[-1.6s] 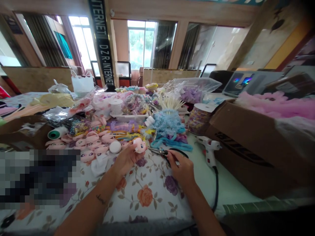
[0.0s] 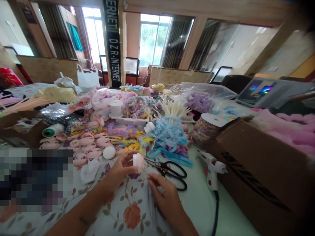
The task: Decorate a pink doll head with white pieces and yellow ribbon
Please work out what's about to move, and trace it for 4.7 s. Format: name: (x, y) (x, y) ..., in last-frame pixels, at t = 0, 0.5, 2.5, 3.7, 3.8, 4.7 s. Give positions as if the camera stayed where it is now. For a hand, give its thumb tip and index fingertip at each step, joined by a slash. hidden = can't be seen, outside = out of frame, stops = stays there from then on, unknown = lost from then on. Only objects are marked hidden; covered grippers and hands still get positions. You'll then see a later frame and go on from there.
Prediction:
pink doll head with white cap: (138, 163) (137, 160) (113, 152) (119, 154) stops
white hot glue gun: (213, 167) (213, 167) (217, 190) (142, 183) stops
left hand: (138, 168)/(138, 152) (138, 169)/(138, 150) (108, 150)/(112, 148) (117, 156)/(116, 148) stops
right hand: (150, 181)/(147, 172) (135, 166)/(138, 149) (194, 192)/(194, 197) (129, 187)/(128, 194) (129, 187)/(128, 195) (129, 186)/(129, 205)

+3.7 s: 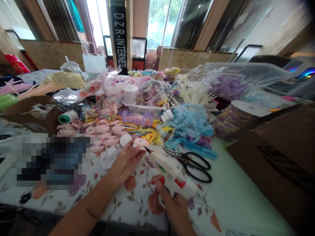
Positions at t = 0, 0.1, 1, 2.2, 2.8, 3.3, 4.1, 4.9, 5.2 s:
left hand: (139, 146)/(136, 138) (139, 146)/(136, 138) (140, 147)/(138, 138) (137, 144)/(136, 144) (138, 146)/(137, 143) (137, 145)/(138, 144) (136, 142)/(140, 141) (133, 140)/(139, 142) (131, 139)/(140, 139)
right hand: (157, 180)/(153, 185) (157, 180)/(153, 186) (156, 179)/(156, 197) (160, 179)/(159, 203) (157, 180)/(153, 186) (158, 180)/(156, 200) (162, 178)/(160, 201) (157, 179)/(158, 200) (158, 178)/(152, 179)

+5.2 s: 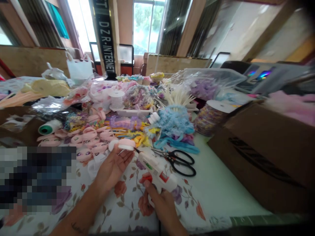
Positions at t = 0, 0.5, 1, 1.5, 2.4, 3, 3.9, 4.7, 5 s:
pink doll head with white cap: (127, 144) (121, 143) (99, 134) (135, 161) (133, 159) (129, 151) (123, 145) stops
white hot glue gun: (158, 172) (234, 157) (222, 151) (218, 153) stops
yellow ribbon strip: hidden hidden hidden hidden hidden hidden (129, 107) (132, 156) (133, 157)
left hand: (118, 143)/(127, 143) (113, 144)/(123, 140) (89, 138)/(101, 132) (127, 156)/(134, 154) (124, 155)/(134, 152) (119, 147)/(128, 146) (116, 143)/(122, 142) (120, 148)/(117, 139) (122, 150)/(118, 139)
right hand: (145, 178)/(141, 181) (220, 163)/(220, 173) (212, 157)/(215, 157) (184, 156)/(182, 156) (131, 126)/(131, 127) (124, 123)/(121, 125) (127, 105)/(131, 108) (132, 154)/(131, 158) (132, 155)/(132, 158)

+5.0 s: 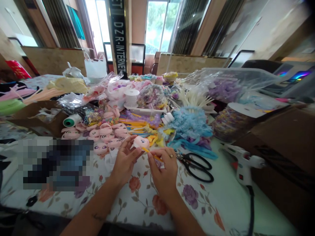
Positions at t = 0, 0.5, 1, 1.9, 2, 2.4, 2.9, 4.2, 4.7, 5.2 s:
pink doll head with white cap: (141, 144) (142, 144) (142, 145) (140, 146) (139, 146) (140, 146) (140, 146) (142, 148) (142, 148) (143, 150)
yellow ribbon strip: (152, 155) (151, 154) (149, 154) (145, 155) (144, 153) (142, 151) (143, 151) (143, 151) (142, 152) (141, 154)
left hand: (140, 147)/(136, 136) (142, 148)/(137, 137) (144, 150)/(139, 137) (141, 150)/(137, 138) (139, 149)/(136, 138) (138, 147)/(137, 138) (138, 147)/(138, 138) (137, 146)/(141, 139) (137, 147)/(142, 141) (137, 147)/(142, 143)
right hand: (151, 153)/(151, 156) (150, 152)/(151, 157) (149, 153)/(149, 158) (146, 154)/(146, 157) (146, 155)/(147, 156) (150, 156)/(150, 159) (151, 156)/(151, 161) (150, 153)/(150, 157) (149, 153)/(151, 156) (149, 156)/(148, 146)

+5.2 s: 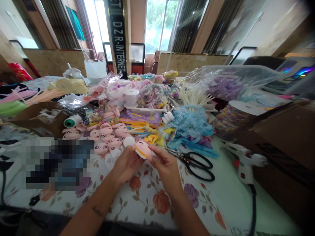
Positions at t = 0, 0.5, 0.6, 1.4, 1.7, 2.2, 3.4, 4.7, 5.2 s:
left hand: (137, 146)/(142, 142) (136, 145)/(134, 144) (136, 145)/(135, 144) (143, 150)/(138, 144) (142, 151)/(138, 144) (140, 151)/(136, 145) (144, 153)/(139, 143) stops

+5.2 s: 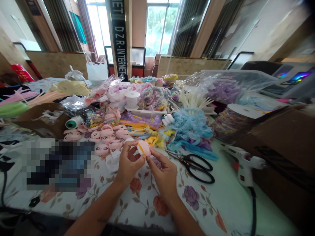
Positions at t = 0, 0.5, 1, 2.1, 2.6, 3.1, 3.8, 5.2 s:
pink doll head with white cap: (144, 148) (139, 145) (139, 145) (142, 147) (134, 145) stops
white hot glue gun: (246, 162) (246, 162) (246, 162) (246, 162) (221, 165) (198, 167) (159, 172) (161, 172)
yellow ribbon strip: (141, 149) (133, 145) (133, 144) (136, 146) (131, 145) stops
left hand: (145, 154)/(138, 145) (134, 144)/(136, 141) (134, 145)/(135, 143) (137, 147)/(135, 146) (133, 145)/(130, 144) (132, 145)/(128, 145) stops
right hand: (148, 157)/(148, 148) (149, 157)/(147, 144) (144, 161)/(144, 143) (192, 156)/(193, 147) unknown

